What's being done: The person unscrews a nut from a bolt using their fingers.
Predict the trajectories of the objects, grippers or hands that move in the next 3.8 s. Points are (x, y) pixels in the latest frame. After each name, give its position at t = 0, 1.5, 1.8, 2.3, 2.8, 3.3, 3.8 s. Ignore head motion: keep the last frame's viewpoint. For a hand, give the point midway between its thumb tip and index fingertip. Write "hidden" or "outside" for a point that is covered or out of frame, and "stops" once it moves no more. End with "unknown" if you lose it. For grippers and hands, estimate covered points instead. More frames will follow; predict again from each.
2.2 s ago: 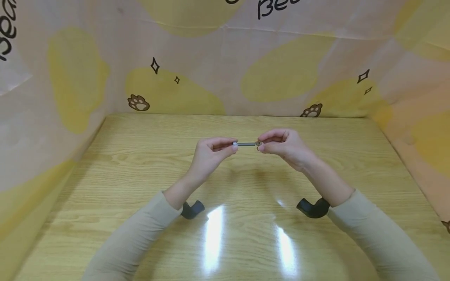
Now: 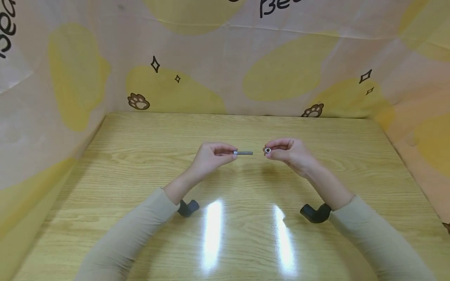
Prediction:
silver metal bolt: (243, 153) (244, 158) (243, 159) (242, 164) (241, 167) stops
small metal nut: (267, 151) (264, 164) (262, 164) (259, 167) stops
left hand: (234, 155) (236, 159) (235, 161) (236, 165) (235, 168) (233, 170) (232, 171)
right hand: (264, 152) (260, 165) (259, 166) (256, 169) (254, 169) stops

